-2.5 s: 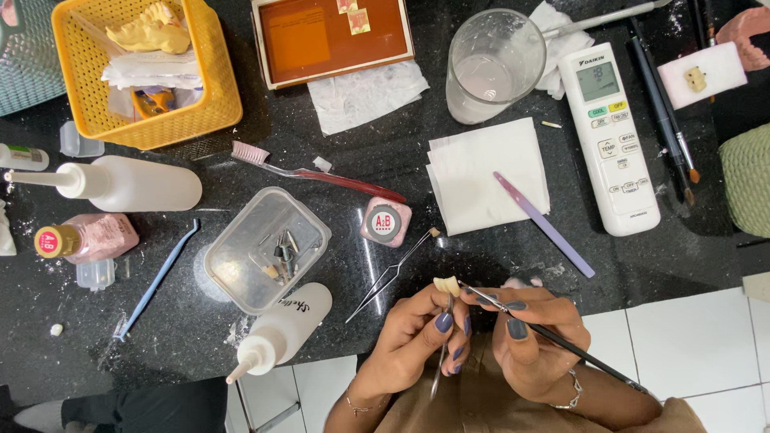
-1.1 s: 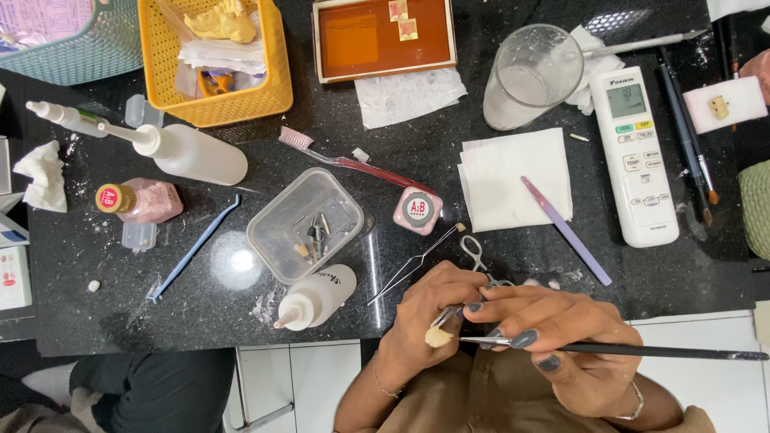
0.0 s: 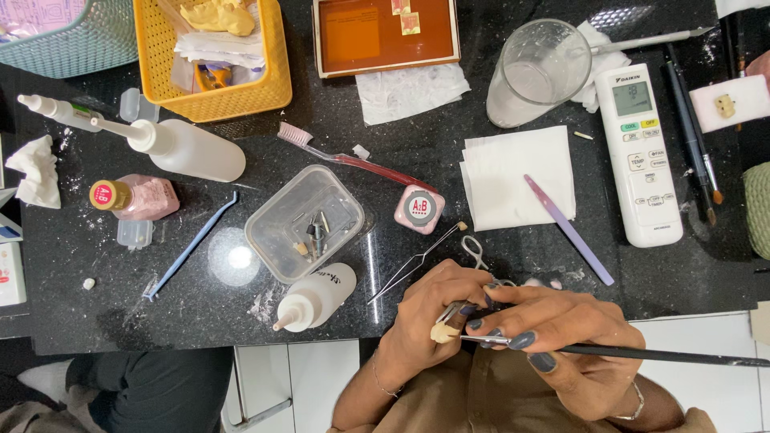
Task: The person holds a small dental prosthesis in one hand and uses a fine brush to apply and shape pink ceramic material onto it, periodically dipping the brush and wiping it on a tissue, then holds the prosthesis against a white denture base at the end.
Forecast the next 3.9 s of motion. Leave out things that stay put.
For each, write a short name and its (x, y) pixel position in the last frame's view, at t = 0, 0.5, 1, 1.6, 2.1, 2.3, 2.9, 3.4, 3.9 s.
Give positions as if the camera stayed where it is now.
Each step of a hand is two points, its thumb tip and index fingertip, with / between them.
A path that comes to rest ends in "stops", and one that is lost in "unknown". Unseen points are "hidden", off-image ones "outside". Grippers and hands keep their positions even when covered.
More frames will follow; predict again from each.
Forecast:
fine black-handled brush: (614, 351) (611, 308) (592, 302) (578, 298) (640, 239) (651, 223) (661, 214) (657, 217) (649, 218)
small ivory dental prosthesis: (443, 332) (448, 312) (438, 305) (427, 298) (416, 266) (401, 249) (463, 267) (465, 263) (460, 250)
metal locking forceps: (470, 289) (471, 265) (461, 260) (450, 255) (446, 296) (418, 300) (449, 316) (449, 313) (447, 306)
left hand: (482, 302)/(475, 288) (478, 285)/(480, 269) (473, 281)/(470, 262) (458, 273)/(454, 256) (438, 277)/(452, 282) (411, 264)/(434, 281) (464, 283)/(478, 300) (464, 279)/(478, 300) (461, 271)/(475, 291)
right hand: (537, 342)/(528, 334) (559, 309)/(550, 298) (529, 301)/(521, 293) (515, 302)/(506, 291) (570, 214)/(565, 206) (587, 212)/(558, 213) (581, 221)/(565, 241) (575, 222)/(561, 242) (571, 224)/(556, 244)

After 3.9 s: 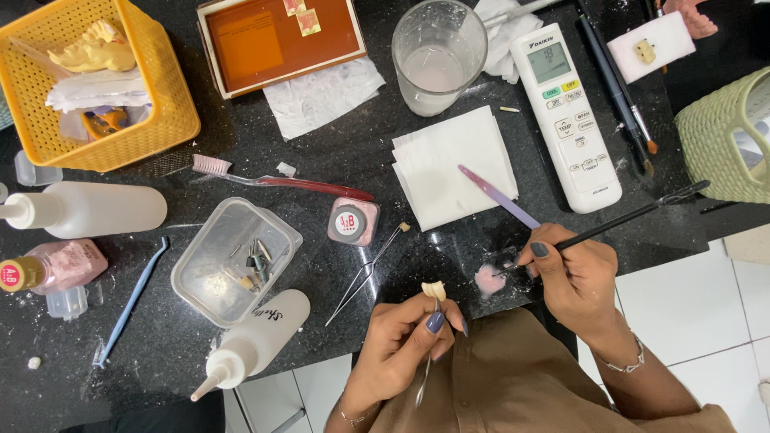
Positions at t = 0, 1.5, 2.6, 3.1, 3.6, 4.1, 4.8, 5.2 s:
fine black-handled brush: (604, 227) (589, 226) (593, 225) (613, 254) (513, 301) (512, 314) stops
small ivory dental prosthesis: (433, 290) (415, 260) (415, 263) (402, 264) (396, 269) (396, 277) stops
metal locking forceps: (430, 350) (413, 325) (416, 329) (416, 324) (410, 327) stops
left hand: (437, 314)/(454, 327) (420, 289)/(438, 300) (421, 292)/(439, 304) (413, 291)/(434, 304) (406, 294)/(427, 306) stops
right hand: (534, 244)/(524, 259) (537, 240)/(533, 255) (542, 241)/(536, 255) (605, 253)/(570, 250) (489, 301)/(480, 286) (475, 304)/(478, 295) (470, 312)/(468, 299) (479, 307)/(477, 294)

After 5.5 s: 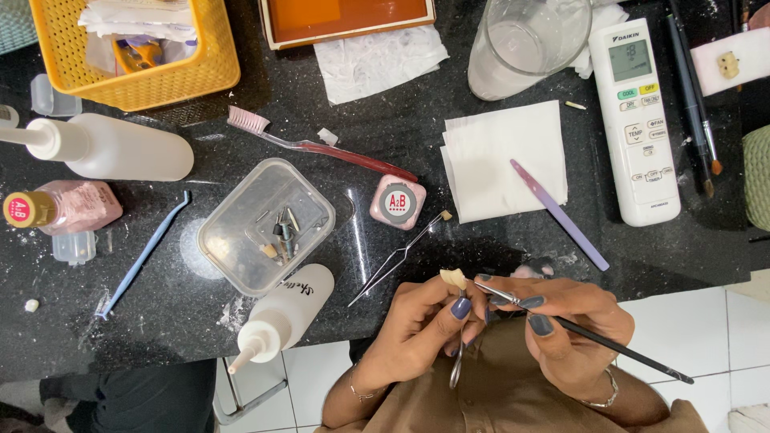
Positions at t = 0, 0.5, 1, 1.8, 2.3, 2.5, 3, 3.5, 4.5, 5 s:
fine black-handled brush: (581, 331) (582, 331) (578, 326) (558, 336) (584, 353) (583, 354) (584, 355) (588, 357) stops
right hand: (542, 315)/(539, 301) (546, 315)/(540, 302) (543, 309)/(551, 293) (530, 316)/(535, 298) (563, 338)/(554, 314) (560, 339)/(551, 318) (562, 337)/(552, 318) (568, 343)/(555, 318) (562, 340)/(553, 316) (568, 337)/(557, 311)

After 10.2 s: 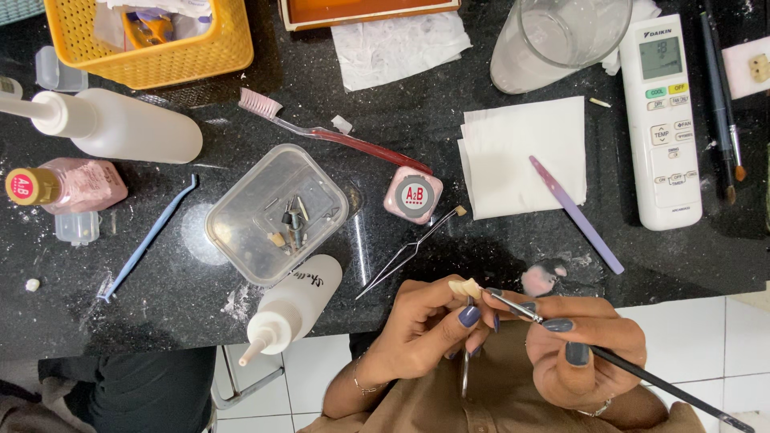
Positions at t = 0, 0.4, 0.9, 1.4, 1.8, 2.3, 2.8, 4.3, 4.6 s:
fine black-handled brush: (615, 360) (618, 359) (617, 359) (617, 360) (617, 359) (628, 359) (632, 348) stops
right hand: (589, 343)/(577, 318) (589, 344)/(578, 317) (586, 347)/(576, 317) (585, 344)/(577, 317) (587, 345)/(580, 317) (606, 351)/(591, 316) (627, 354)/(603, 314) (616, 351)/(596, 315) (621, 350)/(595, 315)

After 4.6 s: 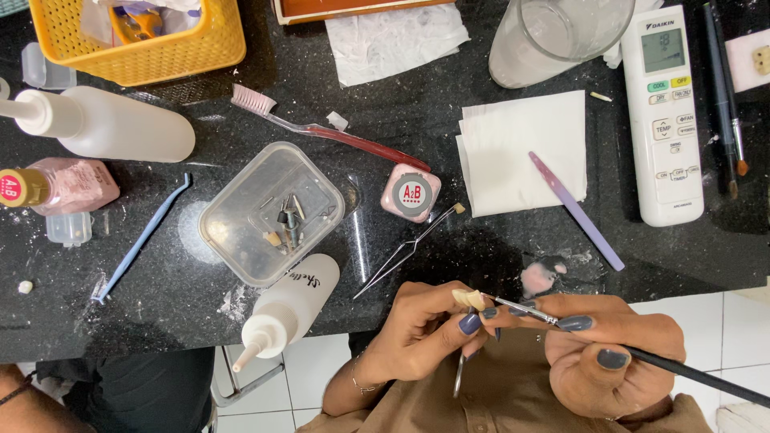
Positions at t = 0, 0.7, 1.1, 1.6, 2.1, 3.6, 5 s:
fine black-handled brush: (633, 352) (700, 271) (701, 254) (696, 235) (687, 321) (647, 321) (644, 334)
small ivory dental prosthesis: (469, 298) (419, 243) (433, 248) (435, 254) (457, 294) (480, 309) (482, 310)
metal locking forceps: (464, 349) (458, 315) (468, 319) (466, 322) (471, 341) (470, 346) (467, 347)
left hand: (477, 318)/(500, 310) (442, 276)/(468, 282) (454, 281)/(476, 288) (455, 285)/(479, 293) (474, 306)/(497, 316) (485, 316)/(506, 322) (487, 317)/(509, 321)
right hand: (622, 350)/(596, 314) (660, 268)/(629, 268) (615, 253)/(600, 264) (616, 247)/(599, 262) (644, 316)/(640, 303) (610, 319)/(604, 304) (623, 329)/(620, 309)

